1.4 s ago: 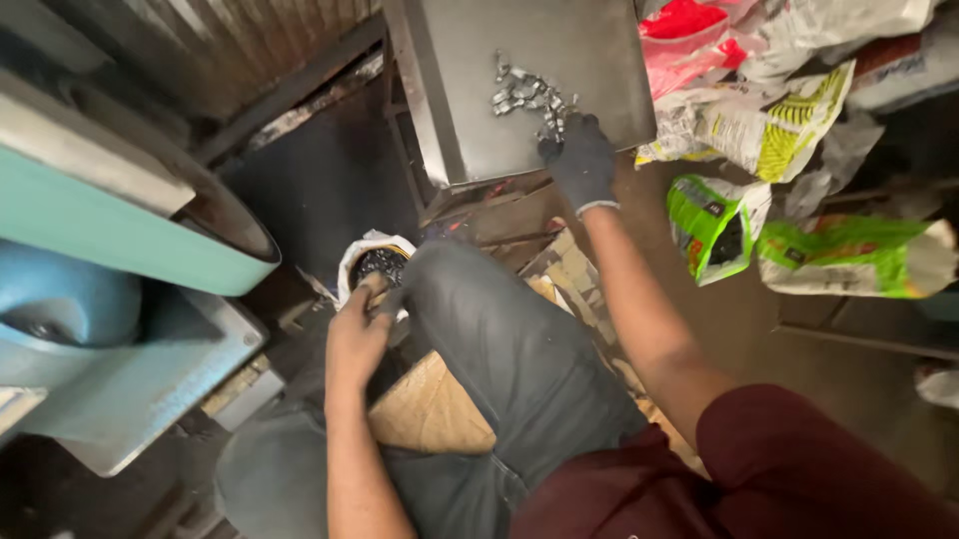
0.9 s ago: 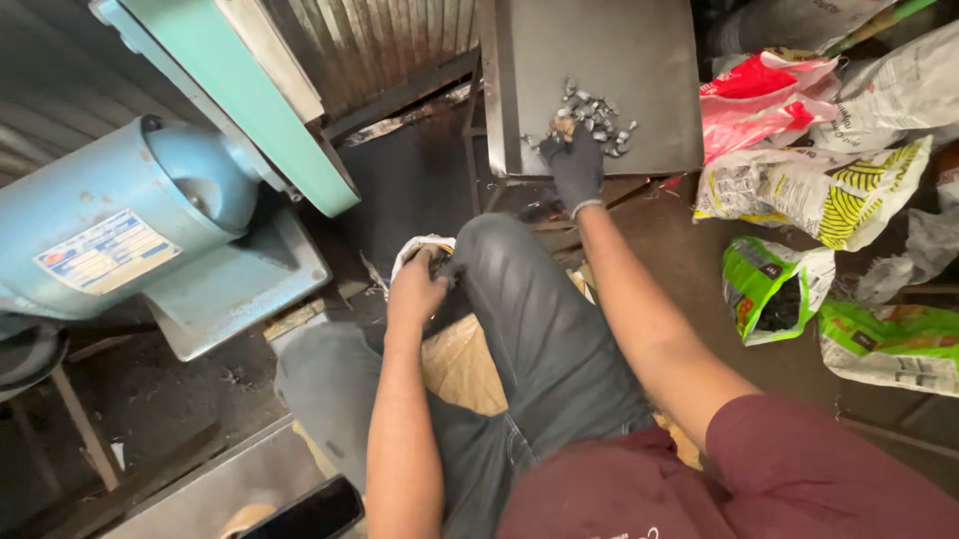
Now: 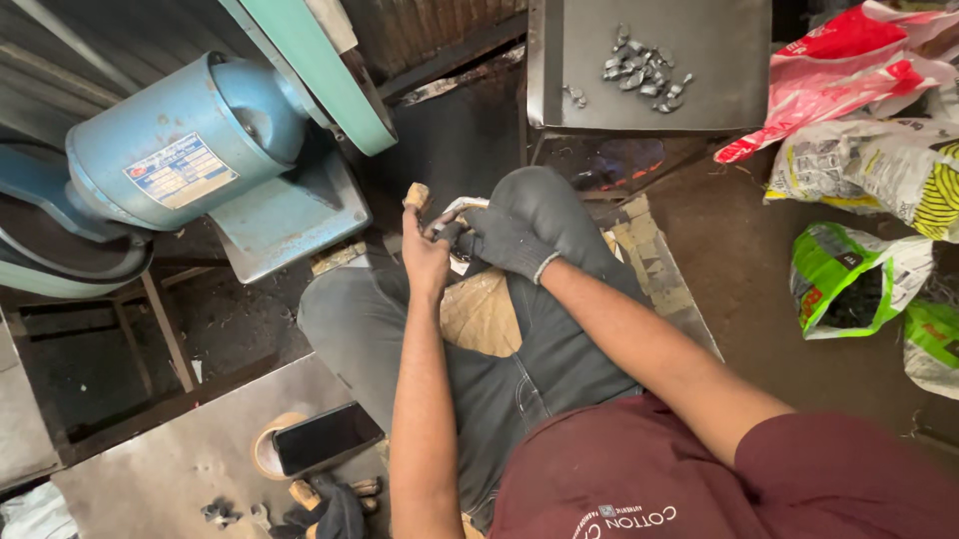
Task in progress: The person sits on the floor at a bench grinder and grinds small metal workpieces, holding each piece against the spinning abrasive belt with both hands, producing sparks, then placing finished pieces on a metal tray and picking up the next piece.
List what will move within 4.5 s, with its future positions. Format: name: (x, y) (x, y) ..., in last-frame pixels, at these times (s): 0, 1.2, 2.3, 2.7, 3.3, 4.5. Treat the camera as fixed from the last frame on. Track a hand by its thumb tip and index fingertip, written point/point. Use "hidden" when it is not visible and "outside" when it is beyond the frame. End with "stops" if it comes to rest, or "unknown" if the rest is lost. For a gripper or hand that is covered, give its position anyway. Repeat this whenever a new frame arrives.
small metal workpiece: (447, 225) (412, 199) (406, 185) (426, 198) (416, 175) (417, 183)
left hand: (450, 231)/(419, 192) (409, 217)/(410, 210) (411, 202)/(406, 193) (412, 210)/(413, 215) (414, 204)/(408, 184) (406, 203)/(402, 188)
right hand: (457, 240)/(461, 226) (408, 204)/(423, 207) (416, 209)/(413, 200) (430, 196)/(420, 184) (430, 169)/(422, 168) (418, 188)/(413, 169)

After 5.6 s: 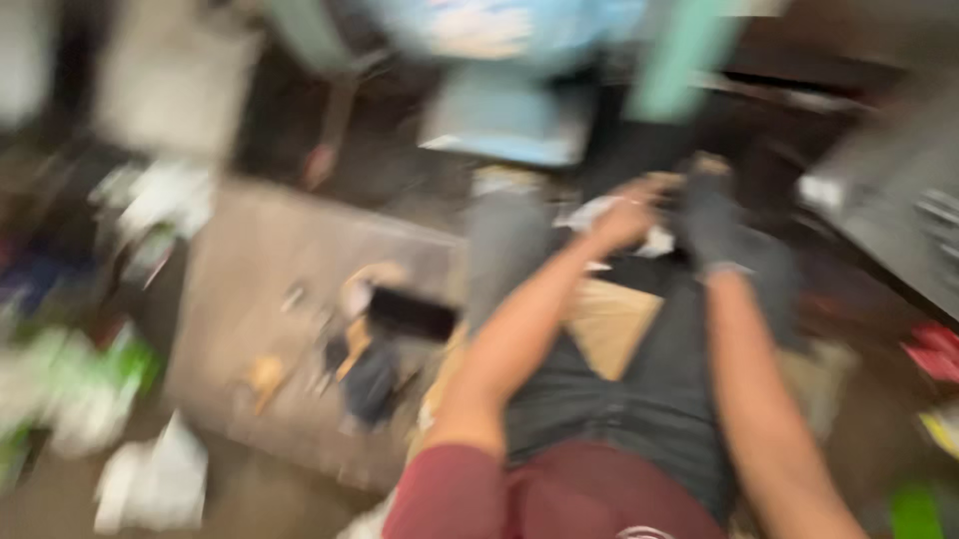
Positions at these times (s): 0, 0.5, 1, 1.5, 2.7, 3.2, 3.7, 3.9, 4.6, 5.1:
small metal workpiece: hidden hidden hidden (641, 164) (654, 195) (649, 186) (662, 158) (645, 185) (632, 162) (643, 181)
left hand: (678, 213)/(703, 174) (689, 192)/(677, 139) (652, 213)/(660, 178) (611, 194)/(625, 182) (622, 203)/(623, 200) (616, 189)/(619, 189) (612, 173)/(637, 167) (618, 200)/(622, 180) (612, 178)/(612, 166) (612, 185)/(623, 173)
right hand: (685, 177)/(702, 177) (658, 198)/(661, 186) (651, 233)/(648, 221) (637, 175)/(638, 187) (650, 204)/(655, 182) (662, 189)/(658, 174) (685, 148)/(673, 146) (650, 202)/(658, 185) (639, 172)/(642, 167) (651, 185)/(663, 167)

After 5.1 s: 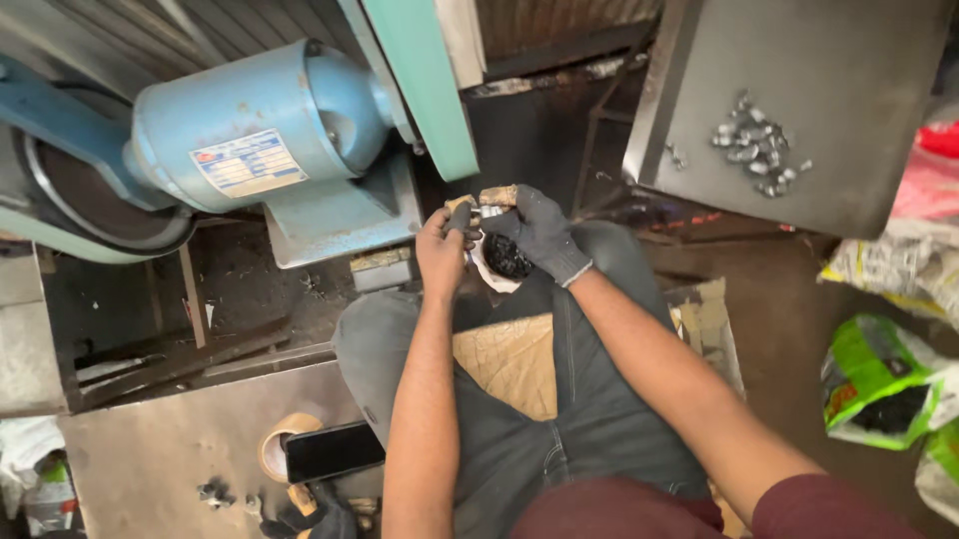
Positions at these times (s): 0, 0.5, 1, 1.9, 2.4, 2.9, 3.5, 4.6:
small metal workpiece: (482, 211) (489, 183) hidden hidden hidden hidden hidden hidden
left hand: (460, 224)/(465, 208) (457, 217)/(475, 192) (503, 258)/(499, 229) (488, 249)/(476, 219) (464, 216)/(467, 221) (465, 238)/(474, 212) (473, 215)/(472, 200) (469, 230)/(463, 209)
right hand: (486, 216)/(488, 195) (495, 163)/(490, 158) (669, 153)/(684, 136) (499, 278)/(496, 269) (472, 228)/(473, 232) (480, 225)/(486, 225) (473, 218)/(477, 207) (490, 227)/(487, 201)

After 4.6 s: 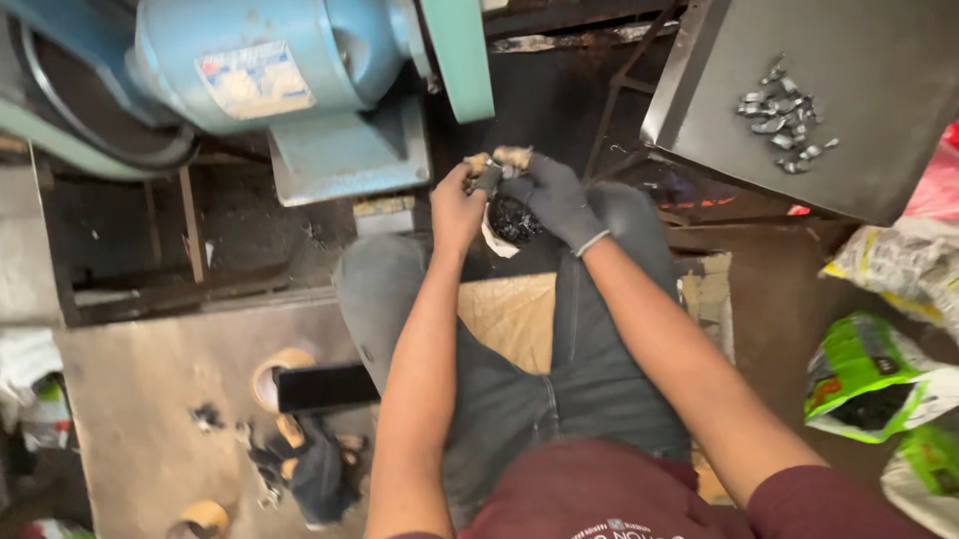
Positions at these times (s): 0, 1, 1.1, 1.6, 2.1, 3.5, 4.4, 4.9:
small metal workpiece: (496, 168) (491, 148) (493, 146) (502, 136) hidden hidden hidden hidden
small metal workpiece: hidden hidden hidden hidden hidden hidden (507, 197) (486, 147)
left hand: (479, 183)/(475, 161) (467, 177)/(465, 158) (466, 174)/(467, 151) (473, 163)/(494, 144) (488, 196)/(488, 179) (560, 229)/(562, 196) (507, 208)/(489, 172) (468, 187)/(477, 168)
right hand: (501, 179)/(501, 152) (490, 160)/(494, 157) (490, 156)/(495, 138) (515, 115)/(509, 116) (607, 120)/(608, 102) (652, 96)/(662, 67) (515, 224)/(513, 217) (487, 166)/(491, 167)

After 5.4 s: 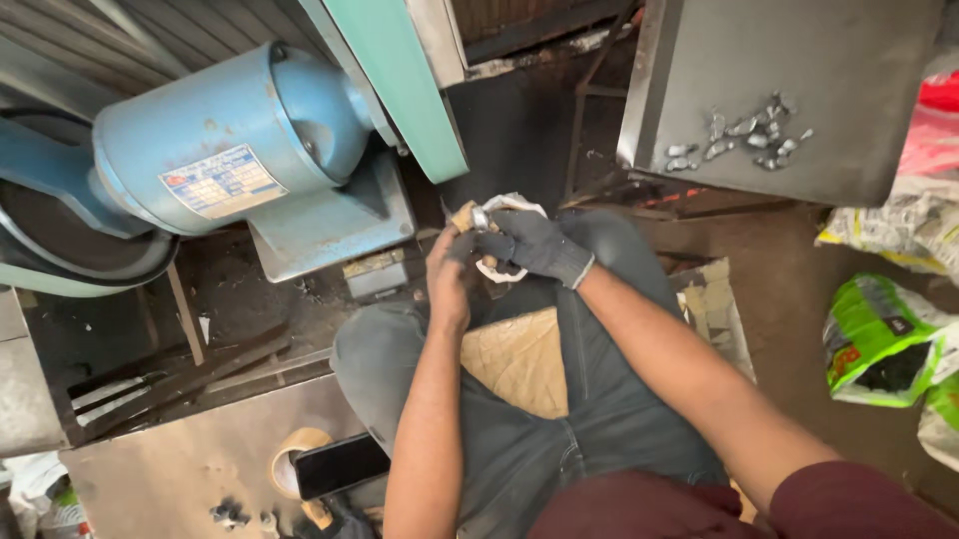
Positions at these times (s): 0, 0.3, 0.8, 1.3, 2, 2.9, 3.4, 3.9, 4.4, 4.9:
small metal workpiece: (479, 219) (468, 191) (487, 216) (471, 174) (478, 209) (457, 190) (477, 206) (477, 176) hidden hidden
left hand: (459, 249)/(465, 218) (459, 216)/(462, 193) (462, 231)/(466, 228) (457, 212)/(463, 191) (462, 233)/(459, 213) (450, 211)/(445, 201) (450, 219)/(451, 202) (453, 212)/(470, 186) (486, 241)/(479, 224) (509, 241)/(512, 208)
right hand: (492, 217)/(483, 221) (465, 194)/(467, 206) (492, 230)/(480, 207) (485, 170)/(478, 171) (482, 231)/(484, 212) (467, 197)/(467, 192) (474, 217)/(479, 191) (482, 149)/(476, 145) (674, 115)/(691, 102) (543, 192)/(529, 184)

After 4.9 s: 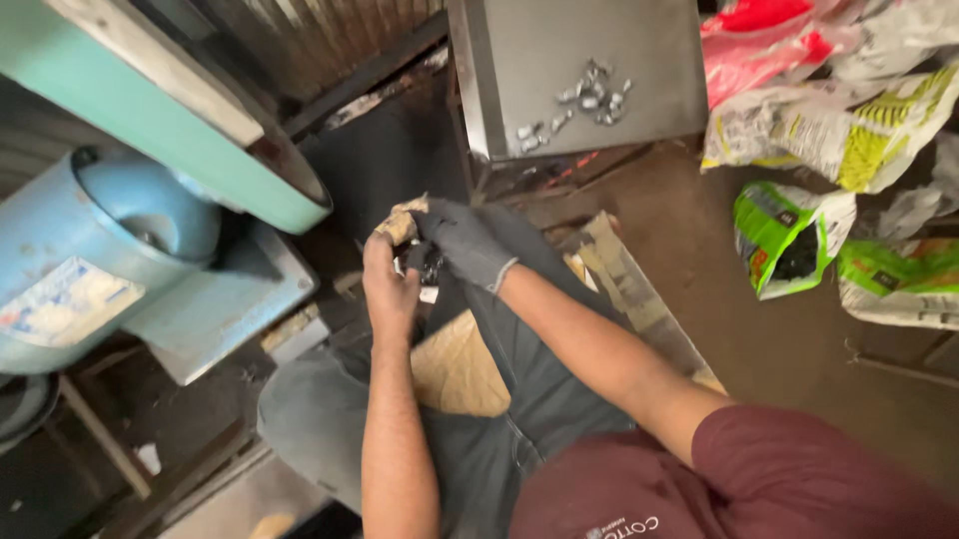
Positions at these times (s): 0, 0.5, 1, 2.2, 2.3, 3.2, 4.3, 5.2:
small metal workpiece: hidden (365, 262) (357, 224) (367, 233) (376, 251) (348, 227) hidden hidden
left hand: (409, 265)/(398, 233) (370, 282)/(343, 260) (355, 266)/(351, 239) (360, 263)/(347, 245) (361, 274)/(347, 256) (345, 256)/(333, 244) (403, 285)/(395, 260) outside
right hand: (419, 209)/(405, 205) (385, 293)/(387, 277) (338, 226)/(346, 233) (373, 243)/(359, 223) (382, 265)/(375, 243) (359, 235)/(347, 218) (537, 134)/(520, 110) (502, 122)/(496, 105)

